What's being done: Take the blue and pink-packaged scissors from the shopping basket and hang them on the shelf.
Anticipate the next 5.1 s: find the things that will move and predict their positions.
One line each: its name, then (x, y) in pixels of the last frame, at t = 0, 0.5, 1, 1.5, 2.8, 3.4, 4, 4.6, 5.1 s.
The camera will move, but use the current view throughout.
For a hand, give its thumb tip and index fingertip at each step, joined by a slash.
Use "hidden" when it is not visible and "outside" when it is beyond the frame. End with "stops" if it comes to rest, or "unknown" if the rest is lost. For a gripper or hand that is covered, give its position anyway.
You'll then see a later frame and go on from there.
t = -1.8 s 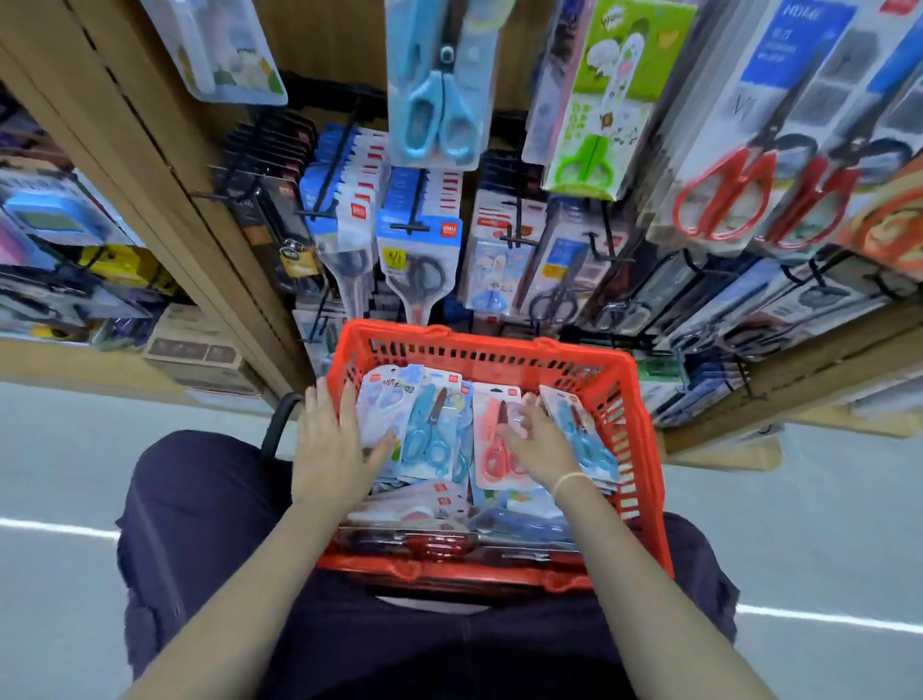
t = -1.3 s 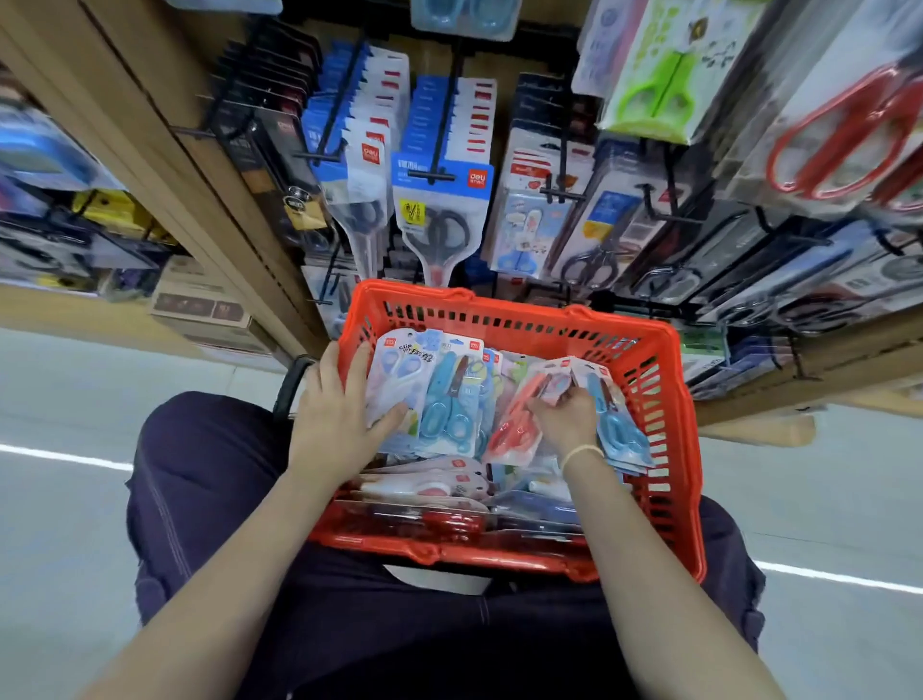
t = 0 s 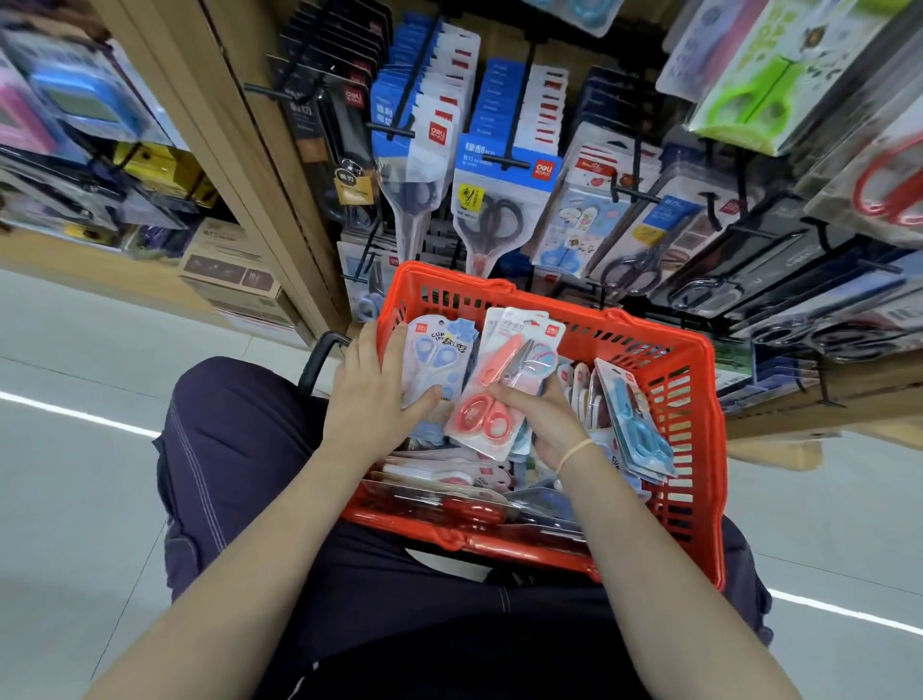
coral pink scissors pack: (503, 385) (573, 358) (600, 178) outside outside hidden hidden hidden hidden
teal scissors pack: (495, 325) (521, 286) (462, 118) (452, 99) (488, 37) outside outside outside outside
blue scissors in blue pack: hidden hidden hidden hidden hidden (399, 69) (431, 45) (555, 25) outside
teal scissors pack: hidden hidden hidden hidden hidden hidden hidden outside (418, 27)
left hand: (438, 384)/(394, 338) (577, 344)/(547, 326) (574, 191)/(523, 154) (490, 112)/(456, 53) (526, 69)/(473, 19) (405, 68)/(375, 24) (445, 58)/(396, 12) (503, 45)/outside (423, 69)/(390, 3)
right hand: (481, 385)/(517, 364) (538, 360)/(548, 311) (542, 254)/(618, 203) (699, 68)/(699, 75) (507, 133)/(535, 159) (678, 19)/(696, 20) (649, 32)/(656, 69) (590, 129)/(606, 153) (705, 18)/(735, 45)

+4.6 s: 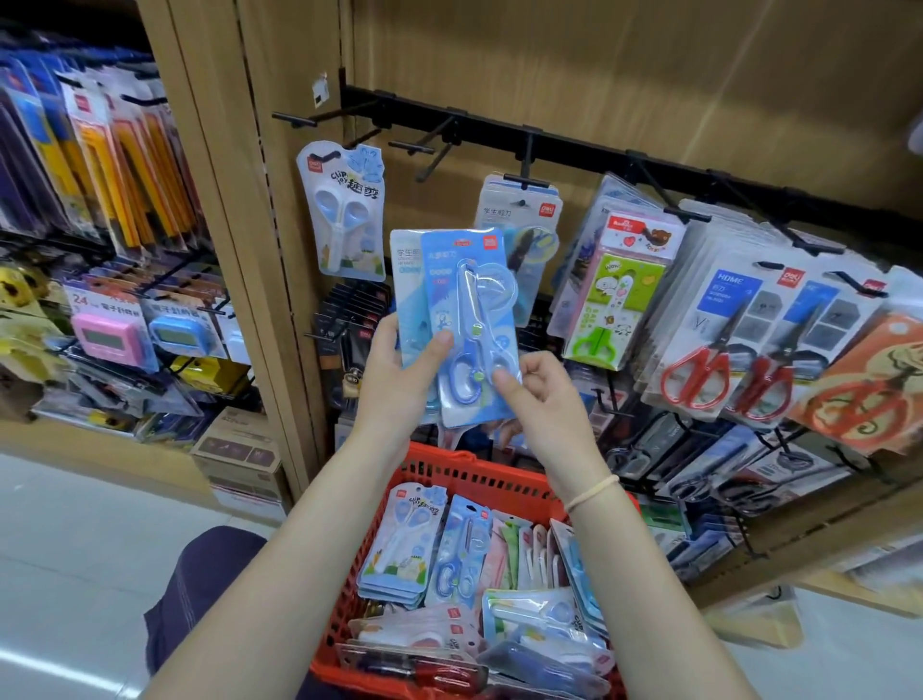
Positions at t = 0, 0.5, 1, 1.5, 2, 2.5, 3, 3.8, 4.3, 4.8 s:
blue scissors in blue pack: (473, 326) (521, 283) (509, 256) hidden hidden hidden hidden hidden hidden hidden
teal scissors pack: (408, 296) (411, 329) (439, 332) (519, 278) (509, 274) (508, 262) stops
white and blue scissors pack: (402, 537) (402, 537) (402, 537) (402, 537) (402, 537) (402, 537) (405, 530) (406, 523) (432, 484) (412, 381)
left hand: (450, 334)/(429, 313) (413, 341)/(398, 314) (442, 344)/(427, 318) (484, 318)/(474, 291) (483, 324)/(479, 260) (483, 323)/(475, 263) (382, 519)/(355, 477) (390, 538)/(354, 485) (426, 499)/(416, 475) (398, 409)/(400, 383)
right hand: (494, 367)/(506, 376) (538, 324)/(552, 335) (512, 372)/(513, 379) (521, 333)/(521, 347) (512, 333)/(540, 274) (502, 334)/(522, 282) (436, 502)/(444, 498) (402, 552)/(418, 534) (435, 517)/(441, 485) (428, 410)/(440, 408)

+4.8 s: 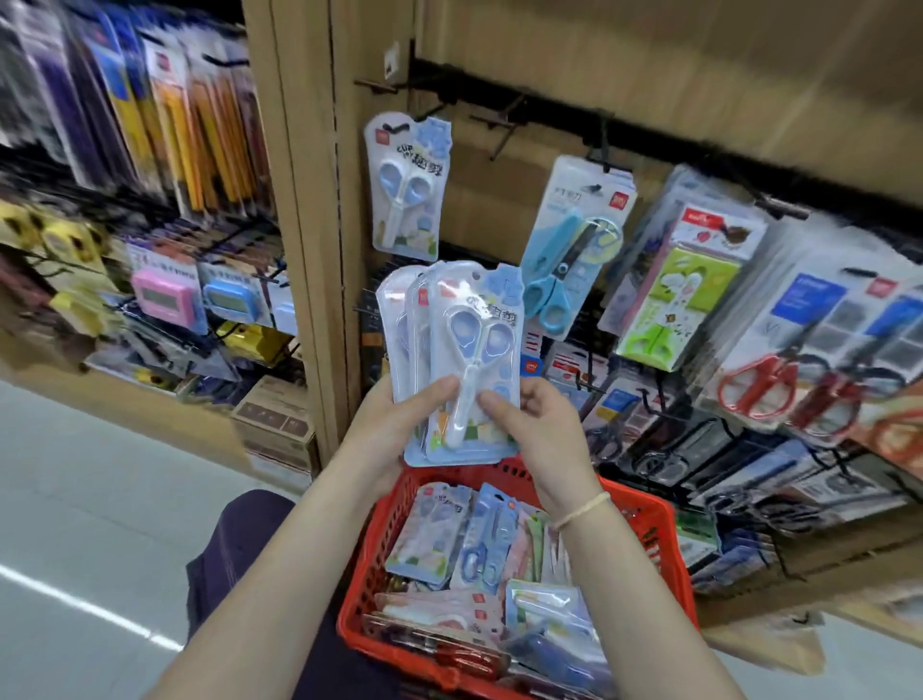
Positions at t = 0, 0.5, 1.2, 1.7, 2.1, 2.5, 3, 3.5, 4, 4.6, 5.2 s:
white and blue scissors pack: (473, 361) (474, 259) (481, 232) (486, 194) hidden hidden hidden hidden hidden hidden hidden
lavender scissors pack: (420, 354) (377, 311) (391, 298) (425, 294) (477, 253) (483, 238) (478, 203) hidden hidden hidden hidden
lavender scissors pack: (394, 332) (287, 279) (298, 270) (342, 262) (355, 282) (352, 298) (381, 297) (476, 230) (478, 231) (478, 215) (478, 286)
left hand: (453, 389)/(453, 363) (380, 322)/(371, 300) (392, 315)/(381, 290) (422, 307)/(413, 290) (386, 295)/(382, 279) (383, 310)/(375, 295) (405, 312)/(400, 299) (444, 279)/(438, 268) (444, 279)/(437, 265) (455, 279)/(445, 233) (423, 511)/(392, 463)
right hand: (481, 393)/(491, 392) (501, 291)/(499, 299) (486, 276)/(491, 294) (440, 345)/(445, 344) (483, 311)/(488, 313) (493, 288)/(496, 289) (471, 328)/(472, 352) (496, 290)/(491, 292) (494, 287)/(499, 287) (487, 287)/(508, 235) (486, 522)/(510, 518)

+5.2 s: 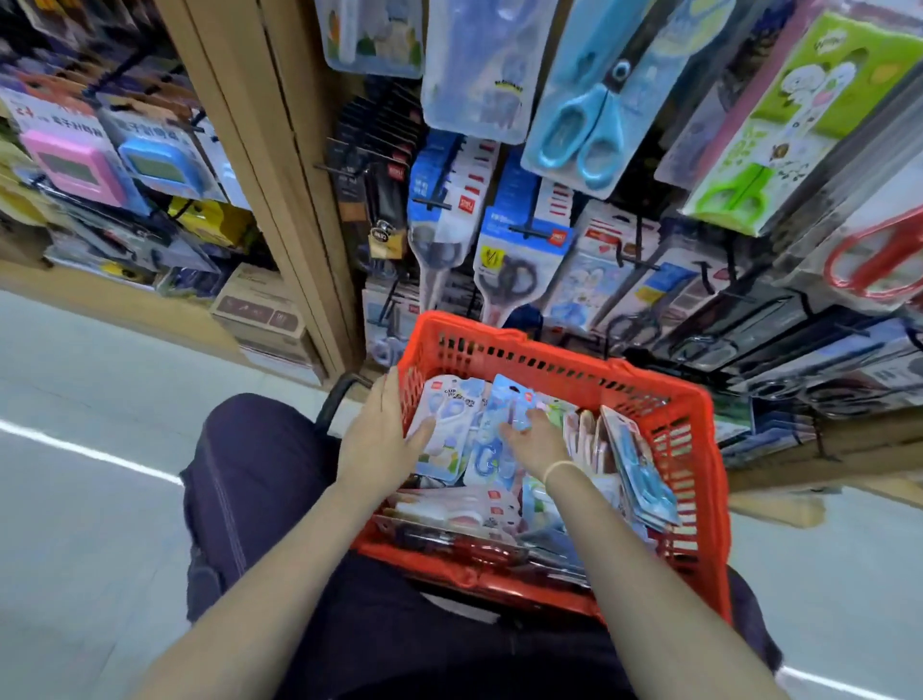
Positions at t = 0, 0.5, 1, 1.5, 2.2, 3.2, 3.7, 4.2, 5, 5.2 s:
blue scissors in blue pack: (496, 429) (508, 404) (519, 405) (487, 429) (473, 415) (451, 405) (537, 347) (674, 182) (651, 45) (654, 44)
white and blue scissors pack: (444, 424) (444, 424) (444, 424) (444, 424) (444, 424) (460, 364) (472, 315) (457, 168) stops
left hand: (429, 417)/(391, 366) (434, 429)/(392, 365) (432, 425)/(394, 363) (433, 425)/(393, 364) (434, 426)/(395, 365) (440, 420)/(399, 362) (511, 374)/(499, 345) (487, 198)/(465, 166) (431, 168)/(441, 164) (439, 169)/(448, 162)
right hand: (500, 422)/(526, 414) (465, 427)/(477, 406) (467, 441)/(476, 417) (473, 440)/(500, 411) (476, 403)/(494, 421) (437, 433)/(450, 410) (516, 374)/(510, 342) (641, 216)/(637, 181) (629, 108)/(624, 147) (630, 155)/(623, 186)

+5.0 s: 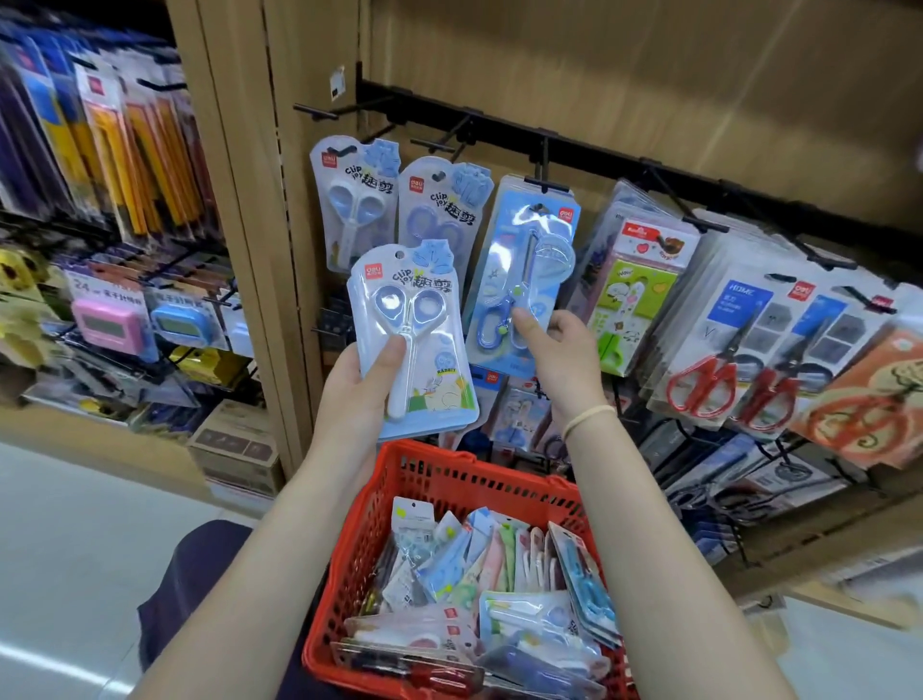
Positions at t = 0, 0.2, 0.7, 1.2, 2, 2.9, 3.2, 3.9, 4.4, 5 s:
white and blue scissors pack: (412, 338) (415, 339) (418, 338) (458, 316) (438, 256) (443, 224) stops
white and blue scissors pack: hidden hidden hidden (389, 286) (325, 328) (361, 260) (352, 232) (359, 221) stops
left hand: (397, 340)/(403, 336) (402, 340)/(407, 335) (412, 341)/(408, 332) (449, 318)/(428, 306) (316, 328)/(313, 318) (339, 273)/(338, 268) (316, 272)/(298, 251) (326, 265)/(313, 226) (393, 478)/(376, 447) (406, 584)/(374, 533)
right hand: (516, 305)/(519, 324) (523, 329)/(521, 346) (510, 326)/(518, 349) (460, 346)/(475, 347) (448, 280)/(458, 283) (378, 303)/(378, 312) (364, 274)/(365, 285) (360, 270)/(372, 207) (454, 459)/(451, 458) (440, 630)/(466, 618)

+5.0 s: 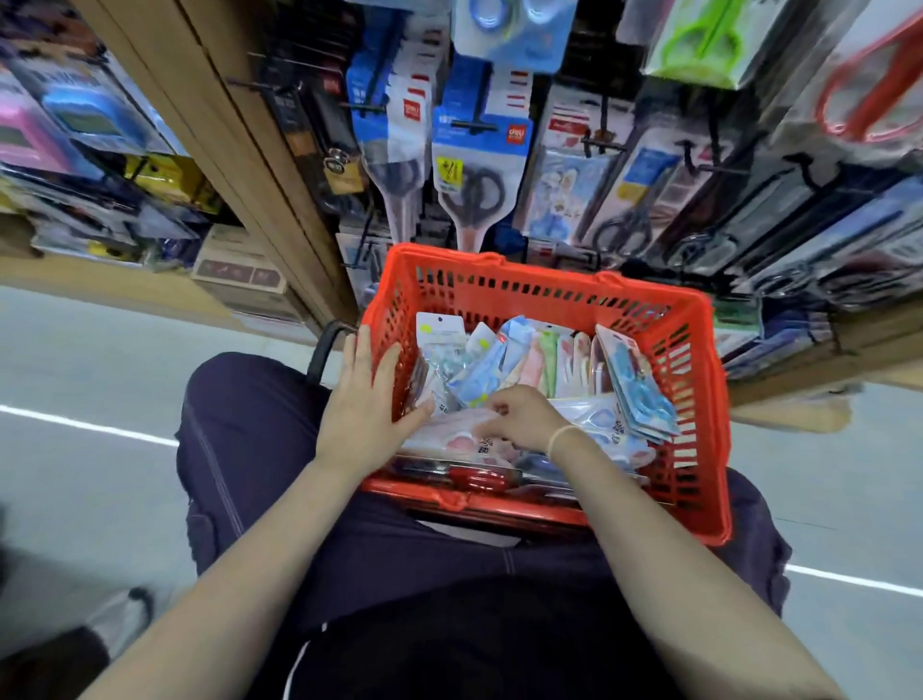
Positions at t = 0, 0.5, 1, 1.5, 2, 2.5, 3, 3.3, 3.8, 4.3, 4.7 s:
pink and white scissors pack: (459, 433) (456, 395) (442, 326) (578, 287) (561, 150) outside outside outside outside hidden hidden
pink and white scissors pack: hidden hidden hidden (431, 294) (428, 165) (128, 87) (44, 27) (79, 34) outside outside outside
left hand: (430, 401)/(393, 353) (476, 407)/(450, 386) (456, 332)/(438, 319) (416, 283)/(427, 269) (513, 204)/(471, 139) (114, 35)/(82, 13) (43, 27)/(27, 7) (85, 51)/(59, 21) outside outside outside
right hand: (476, 438)/(501, 428) (478, 341)/(509, 359) (486, 321)/(505, 328) (590, 298)/(584, 281) (580, 149)/(562, 181) outside outside outside outside/(208, 21) outside outside

